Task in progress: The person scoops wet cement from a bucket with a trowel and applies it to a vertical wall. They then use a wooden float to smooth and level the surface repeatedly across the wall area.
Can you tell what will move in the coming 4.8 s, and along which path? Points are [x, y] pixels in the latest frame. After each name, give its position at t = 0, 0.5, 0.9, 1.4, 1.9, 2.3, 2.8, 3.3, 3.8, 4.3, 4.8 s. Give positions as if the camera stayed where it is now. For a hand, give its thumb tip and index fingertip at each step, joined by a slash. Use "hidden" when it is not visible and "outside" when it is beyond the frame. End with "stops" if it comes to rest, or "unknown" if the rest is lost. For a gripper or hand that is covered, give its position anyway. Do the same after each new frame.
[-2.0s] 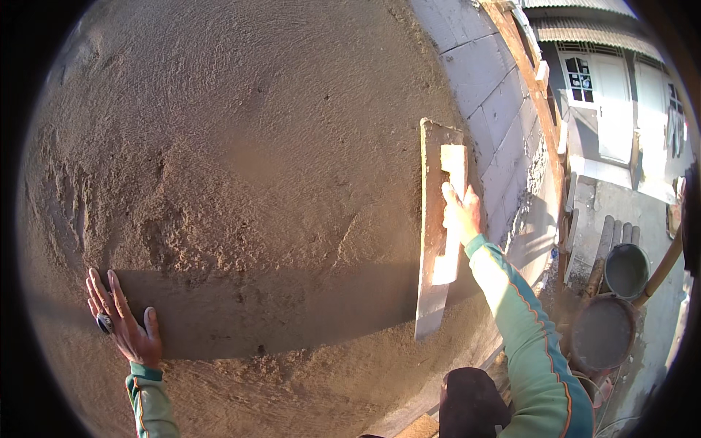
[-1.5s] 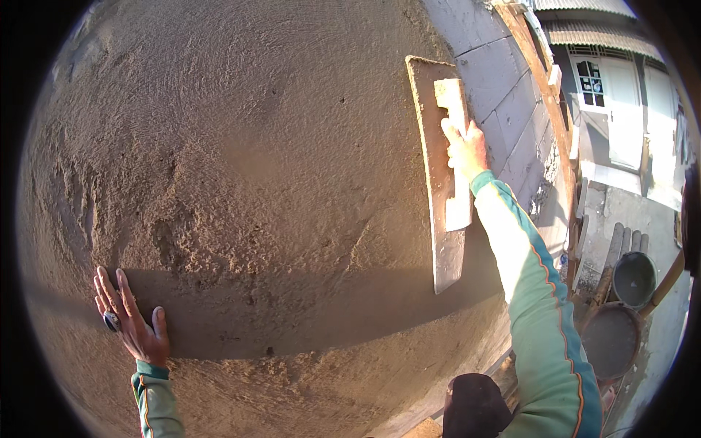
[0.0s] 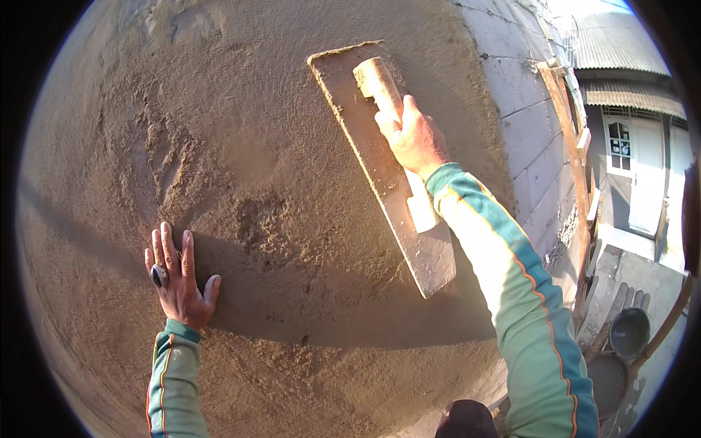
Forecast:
wooden plastering float: [389, 159] [443, 233] [316, 218] [451, 179] [435, 319] [441, 207] [323, 167] [445, 293] [465, 289] [471, 175] [478, 200]
right hand: [384, 114]/[402, 110] [470, 174]/[473, 182] [307, 201]/[326, 183] [465, 120]/[472, 127] [465, 293]/[471, 297] [478, 146]/[476, 155] [314, 116]/[332, 108] [447, 308]/[429, 292] [475, 287]/[501, 286] [478, 164]/[493, 157] [487, 199]/[499, 193]

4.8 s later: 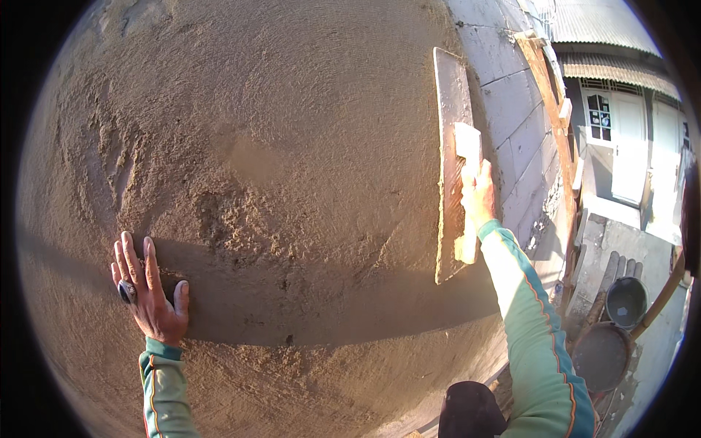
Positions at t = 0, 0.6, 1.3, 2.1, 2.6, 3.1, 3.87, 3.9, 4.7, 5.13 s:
wooden plastering float: [457, 175] [444, 199] [422, 112] [471, 231] [465, 293] [473, 221] [422, 89] [420, 97] [434, 249] [452, 246]
right hand: [466, 173]/[478, 167] [451, 186]/[461, 188] [428, 84]/[438, 94] [487, 220]/[484, 226] [479, 283]/[484, 285] [486, 201]/[492, 203] [422, 49]/[431, 58] [424, 54]/[434, 63] [437, 261]/[439, 262] [459, 238]/[464, 242]

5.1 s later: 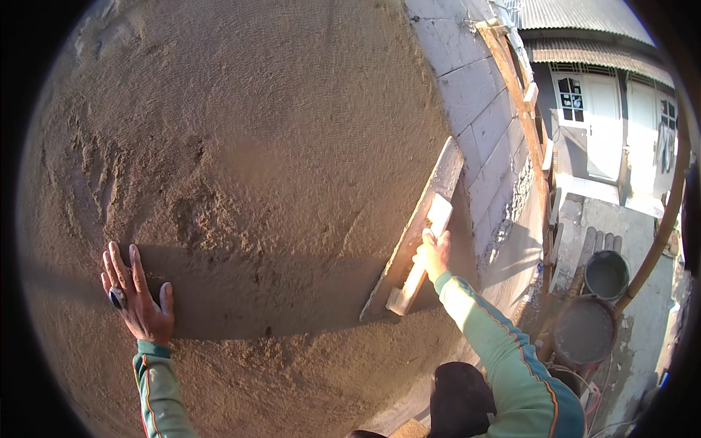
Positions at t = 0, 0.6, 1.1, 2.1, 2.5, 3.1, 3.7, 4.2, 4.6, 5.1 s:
wooden plastering float: [418, 233] [395, 181] [414, 169] [367, 56] outside [318, 99] [311, 76] [320, 67] [339, 263] [366, 420]
left hand: [156, 285]/[129, 247] [161, 285]/[130, 248] [158, 285]/[128, 249] [200, 339]/[177, 310] [209, 338]/[190, 322] outside/[196, 397] outside/[157, 403] outside/[171, 409] outside/[233, 401] outside/[347, 427]
right hand: [424, 225]/[430, 229] [401, 174]/[415, 177] [422, 155]/[432, 160] [373, 42]/[382, 50] outside [335, 83]/[336, 100] [325, 56]/[337, 74] [321, 56]/[345, 73] [351, 250]/[348, 265] [410, 412]/[414, 424]

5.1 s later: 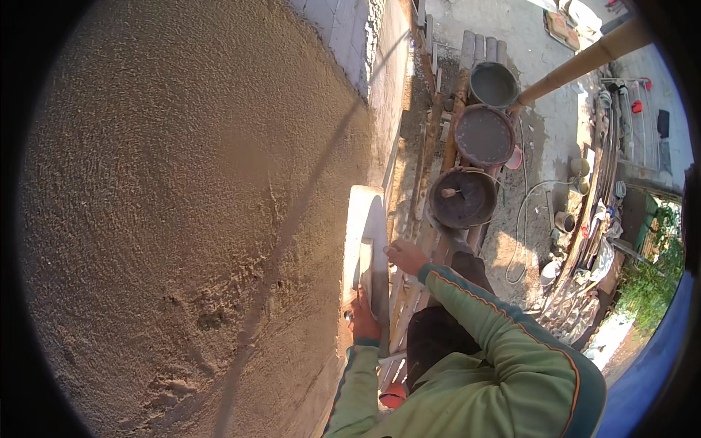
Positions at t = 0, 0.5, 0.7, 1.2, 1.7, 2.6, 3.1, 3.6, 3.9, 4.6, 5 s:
wooden plastering float: [365, 274] [388, 324] [393, 315] [388, 294] [390, 303] [357, 280] [368, 285] [365, 280] [372, 280] [376, 313] [364, 324]
metal trowel with wooden handle: [456, 194] [464, 195] [465, 203] [490, 118] [488, 155] hidden [442, 140] [451, 273] [416, 306] [471, 227] [442, 239]
left hand: [373, 316]/[361, 287] [387, 352]/[391, 332] [394, 346]/[396, 323] [387, 331]/[390, 305] [388, 337]/[393, 313] [361, 321]/[353, 294] [364, 322]/[354, 298] [362, 295]/[349, 264] [369, 303]/[360, 270] [364, 364]/[357, 339] [365, 350]/[376, 329]
right hand: [385, 253]/[392, 256] [452, 195]/[451, 198] [462, 222]/[465, 224] [491, 137]/[497, 134] [487, 158]/[487, 166] unknown

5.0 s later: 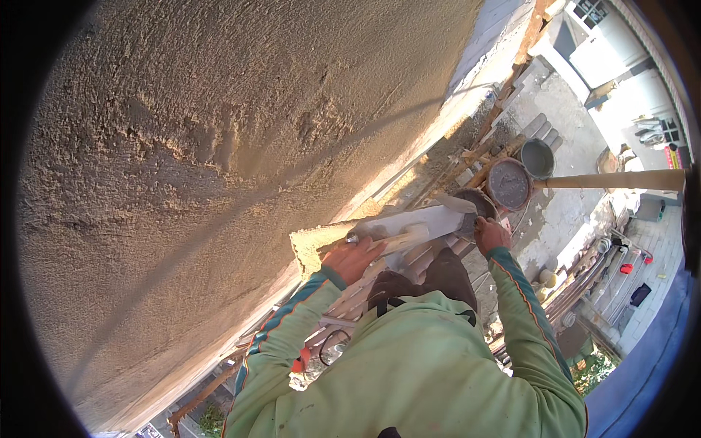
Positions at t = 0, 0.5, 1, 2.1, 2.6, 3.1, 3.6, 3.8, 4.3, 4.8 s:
wooden plastering float: [378, 235] [395, 239] [399, 235] [377, 247] [399, 239] [389, 238] [390, 231] [392, 233] [394, 232] [392, 219]
metal trowel with wooden handle: [464, 210] [375, 218] [476, 212] [460, 207] [447, 230] [460, 250] [465, 224] [468, 219] [459, 223] [615, 171]
left hand: [362, 261]/[385, 245] [393, 250]/[398, 243] [388, 223]/[388, 216] [369, 238]/[357, 248] [386, 231]/[386, 236] [384, 220]/[372, 227] [387, 224]/[387, 227] [395, 226]/[387, 228] [397, 235]/[388, 232] [394, 241]/[378, 217]
right hand: [477, 231]/[480, 223] [403, 237]/[404, 222] [477, 243]/[482, 243] [471, 223]/[475, 213] [456, 248]/[462, 248] [477, 255]/[479, 244] [485, 235]/[489, 225] [488, 229]/[491, 219] [476, 236]/[481, 227] [606, 160]/[584, 138]

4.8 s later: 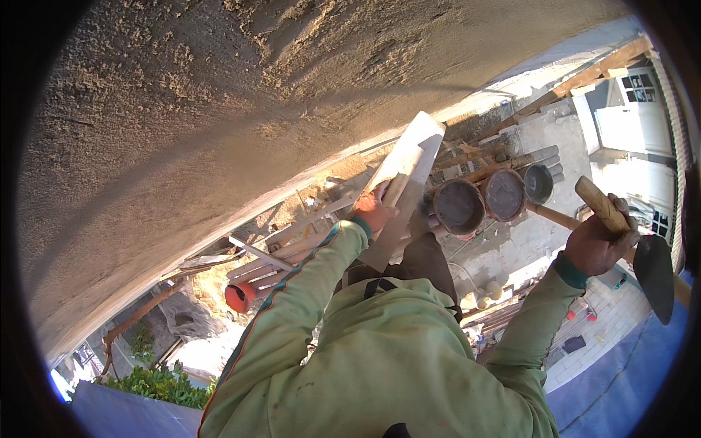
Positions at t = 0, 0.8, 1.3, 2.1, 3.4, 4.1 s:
wooden plastering float: [400, 188] [362, 211] [374, 207] [386, 184] [307, 230] [462, 148]
metal trowel with wooden handle: [635, 250] [451, 215] [402, 190] [419, 172] [468, 239] [490, 248]
left hand: [394, 211]/[386, 180] [359, 227]/[368, 214] [387, 225]/[395, 212] [392, 219]/[392, 215] [306, 241]/[308, 230] [418, 216]/[430, 181]
right hand: [633, 237]/[624, 210] [453, 224]/[459, 221] [417, 219]/[418, 200] [448, 191]/[451, 176] [456, 251]/[456, 249] [466, 151]/[469, 153]

